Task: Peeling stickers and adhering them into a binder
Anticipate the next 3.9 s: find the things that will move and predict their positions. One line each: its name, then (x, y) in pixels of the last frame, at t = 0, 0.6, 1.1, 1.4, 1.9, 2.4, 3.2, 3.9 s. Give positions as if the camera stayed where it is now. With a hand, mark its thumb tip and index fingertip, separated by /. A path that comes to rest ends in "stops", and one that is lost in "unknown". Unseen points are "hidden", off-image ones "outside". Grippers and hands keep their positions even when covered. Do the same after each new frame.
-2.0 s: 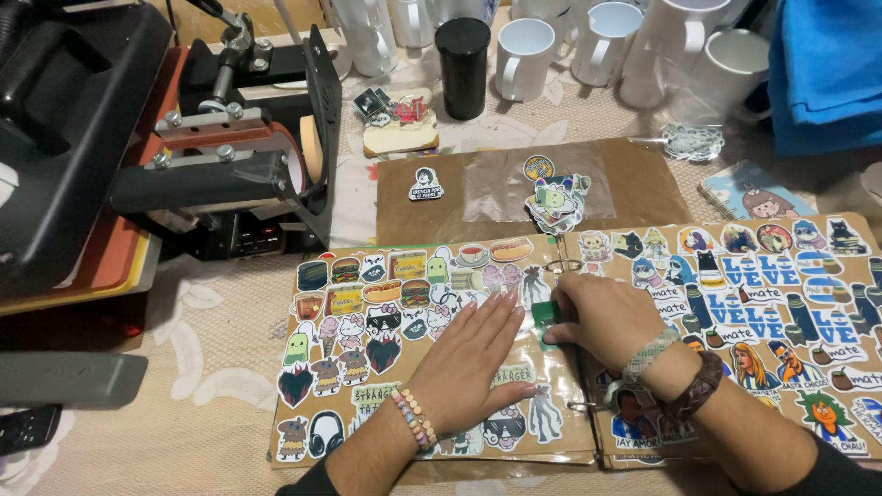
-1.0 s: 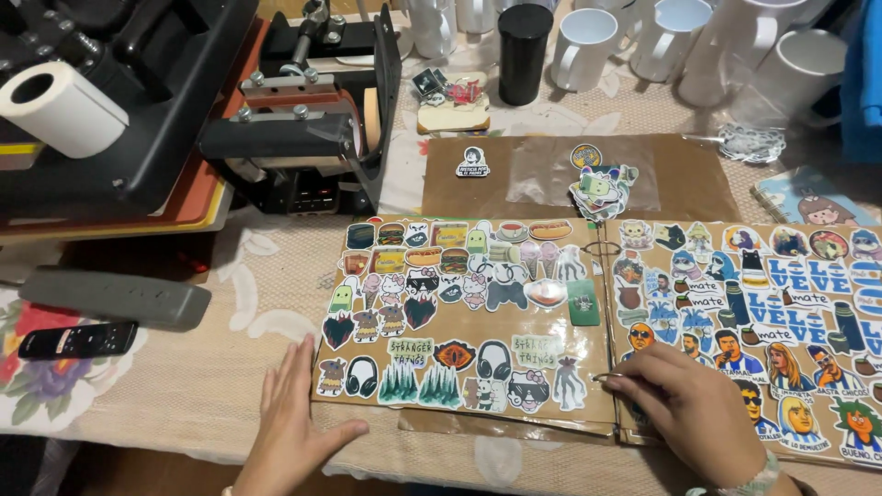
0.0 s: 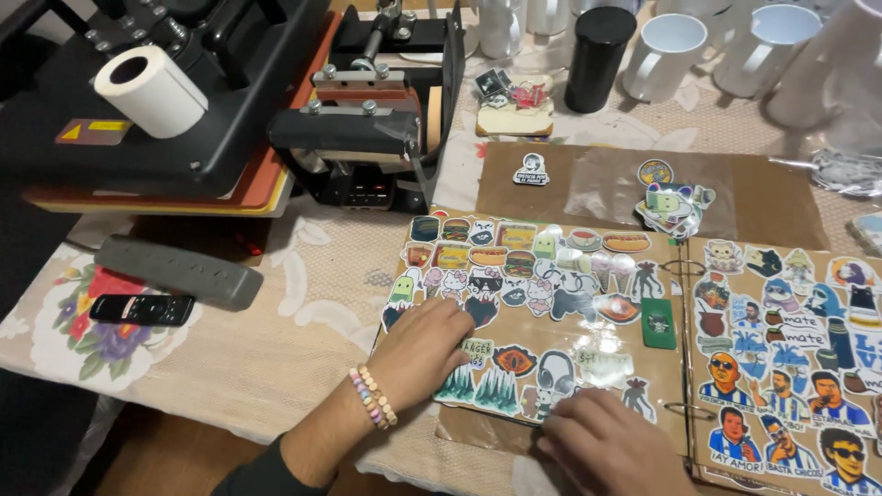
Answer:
Stranger Things text sticker: (604, 369) (604, 369) (588, 368) (586, 368) (587, 368) (670, 310) (615, 334) (618, 339)
left hand: (466, 360)/(459, 343) (508, 358)/(503, 354) (585, 410)/(575, 366) (584, 410)/(573, 344) (585, 409)/(573, 341) (585, 410)/(574, 346) (586, 408)/(576, 347) (479, 340)/(474, 341)
right hand: (539, 451)/(541, 426) (606, 388)/(611, 356) (599, 380)/(615, 361) (595, 375)/(610, 368) (595, 372)/(613, 372) (681, 321)/(683, 325) (622, 344)/(635, 309) (596, 352)/(615, 324)

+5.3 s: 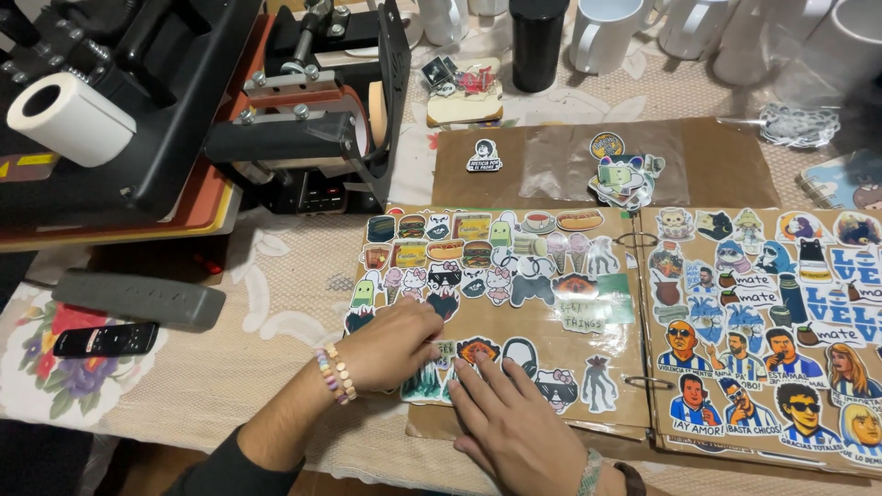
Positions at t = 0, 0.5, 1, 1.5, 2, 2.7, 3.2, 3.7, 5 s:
Stranger Things text sticker: (441, 353) (482, 320) (480, 316) (483, 317) (478, 314) stops
left hand: (437, 351)/(429, 349) (485, 322)/(476, 315) (484, 319)/(471, 311) (483, 316)/(477, 310) (419, 294)/(447, 276) (436, 313)/(449, 253) (436, 311)/(449, 255) (438, 313)/(451, 257) (462, 391)/(470, 284)
right hand: (452, 443)/(451, 386) (450, 444)/(452, 389) (453, 446)/(453, 388) (452, 444)/(453, 388) (454, 442)/(452, 384) (482, 322)/(491, 297) (475, 312)/(484, 312) (475, 310)/(489, 281) (472, 356)/(487, 346)

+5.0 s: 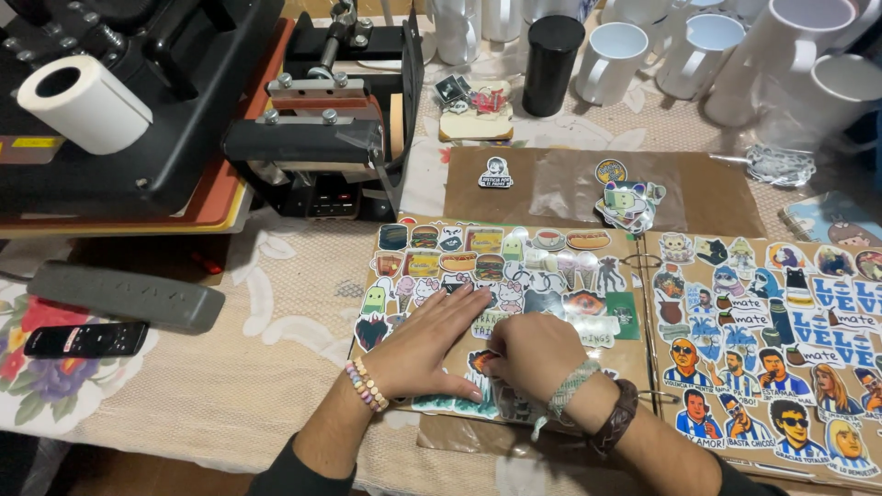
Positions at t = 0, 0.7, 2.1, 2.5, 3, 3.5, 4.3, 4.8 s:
fiery orange eye sticker: (484, 362) (477, 366) (541, 325) stops
left hand: (483, 403)/(491, 297) (481, 404)/(491, 298) (483, 404)/(493, 299) (483, 403)/(492, 299) (484, 404)/(493, 300) (485, 405)/(494, 302) (370, 382)/(367, 365) (366, 395)/(363, 362)
right hand: (486, 369)/(501, 359) (483, 365)/(499, 362) (538, 319)/(554, 325) (542, 322)/(560, 326) (541, 326)/(568, 324) (545, 329)/(584, 317) (609, 373)/(623, 369) (579, 387)/(588, 379)

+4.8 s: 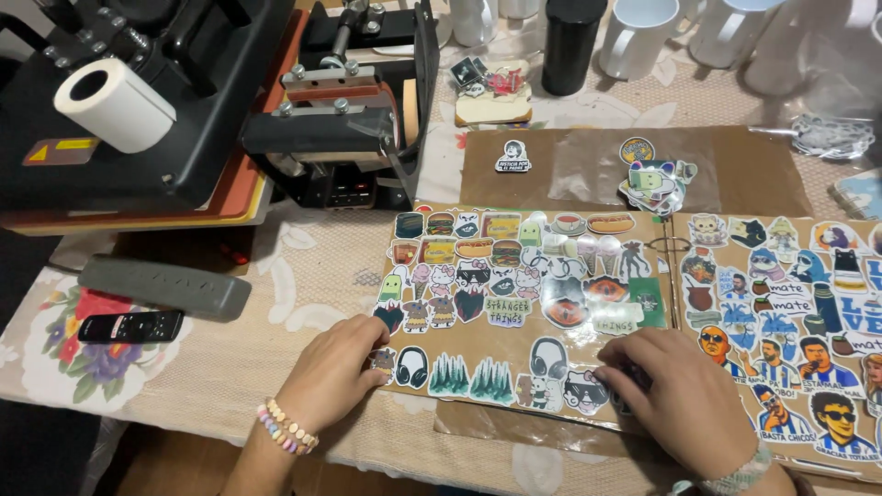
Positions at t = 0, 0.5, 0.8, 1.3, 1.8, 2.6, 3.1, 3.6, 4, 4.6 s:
Demogorgon monster sticker: (629, 387) (629, 387) (629, 387) (624, 390) (632, 371) (544, 324) (528, 259) (528, 243) stops
black headphones sticker: (549, 357) (549, 357) (549, 357) (549, 357) (549, 357) (549, 357) (549, 357) (549, 357) (538, 353) (656, 343)
left hand: (385, 378)/(381, 347) (536, 369)/(532, 367) (598, 418)/(612, 338) (593, 417)/(606, 321) (499, 288)/(501, 260) (540, 334)/(546, 322) (520, 283)/(517, 254) (532, 294)/(523, 246) (529, 285)/(514, 243) (532, 285)/(523, 244)
right hand: (598, 373)/(607, 365) (652, 377)/(655, 356) (621, 406)/(637, 366) (619, 388)/(631, 380) (636, 377)/(661, 376) (553, 320)/(555, 314) (630, 364)/(632, 348) (548, 387)/(560, 342) (548, 358)/(558, 347) (659, 341)/(669, 342)

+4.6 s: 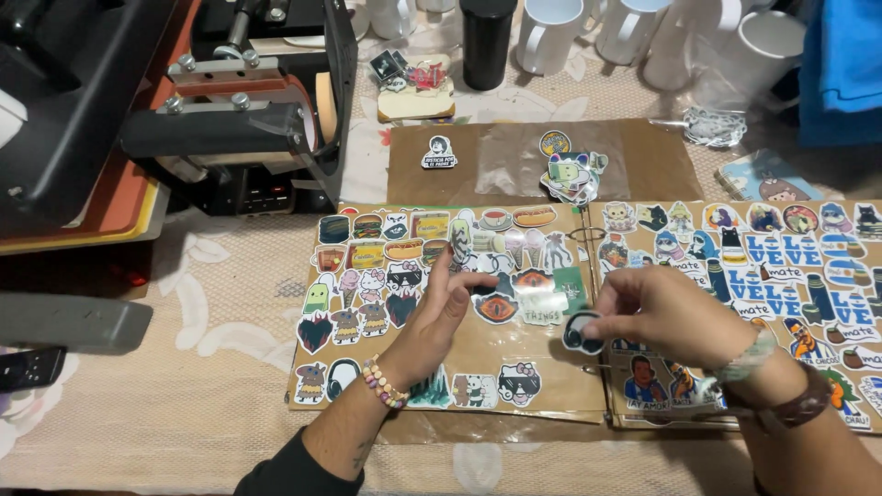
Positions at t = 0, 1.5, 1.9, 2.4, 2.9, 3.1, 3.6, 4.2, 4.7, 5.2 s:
Demogorgon monster sticker: (460, 241) (467, 253) (453, 302) (465, 325) (467, 324) (470, 323) hidden hidden (471, 325) (471, 325)
Hello Kitty with sunglasses sticker: (518, 383) (518, 383) (518, 383) (518, 383) (518, 383) (518, 383) (518, 383) (514, 381) (511, 387) (577, 339)
left hand: (462, 286)/(454, 243) (467, 287)/(459, 252) (457, 307)/(460, 308) (447, 320)/(438, 286) (454, 347)/(454, 331) (471, 366)/(469, 339) (490, 388)/(479, 326) (489, 393)/(479, 324) (489, 395)/(477, 325) (479, 378)/(456, 303)
right hand: (587, 328)/(596, 328) (570, 329)/(577, 304) (491, 299)/(491, 283) (472, 312)/(490, 328) (474, 309)/(491, 319) (474, 310)/(494, 319) (511, 318)/(521, 300) (517, 395)/(521, 357) (514, 388)/(527, 383) (598, 344)/(592, 337)

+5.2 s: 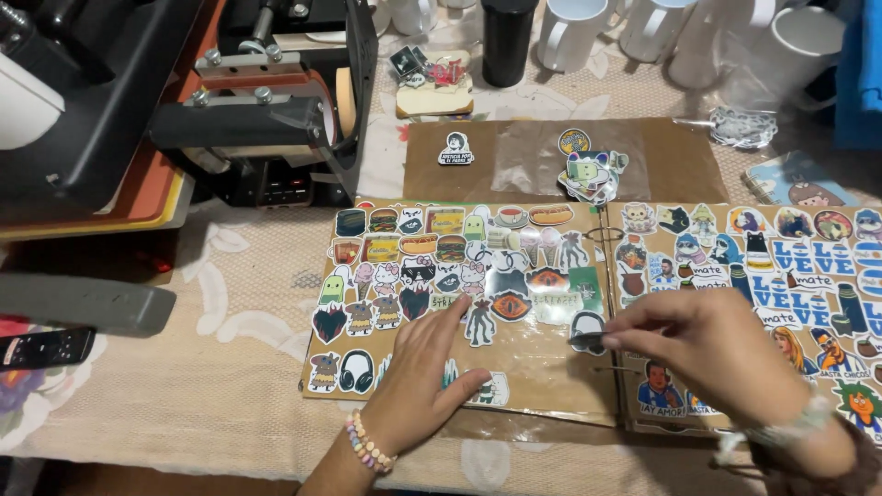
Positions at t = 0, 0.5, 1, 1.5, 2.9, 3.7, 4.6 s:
Hello Kitty with sunglasses sticker: (588, 340) (515, 343) (552, 340) stops
cartoon bears sticker: (489, 390) (489, 390) (489, 390) hidden (476, 387) (475, 392) (514, 334)
left hand: (487, 375)/(467, 299) (498, 386)/(490, 335) (510, 403)/(492, 334) (575, 447)/(553, 348) (452, 403)/(458, 372) (450, 405)/(455, 373) (476, 369)/(471, 354)
right hand: (610, 346)/(604, 338) (517, 334)/(526, 301) (555, 333)/(559, 306) (555, 330)/(563, 303) (480, 404)/(491, 377) (486, 395)/(501, 390) (523, 329)/(515, 322)

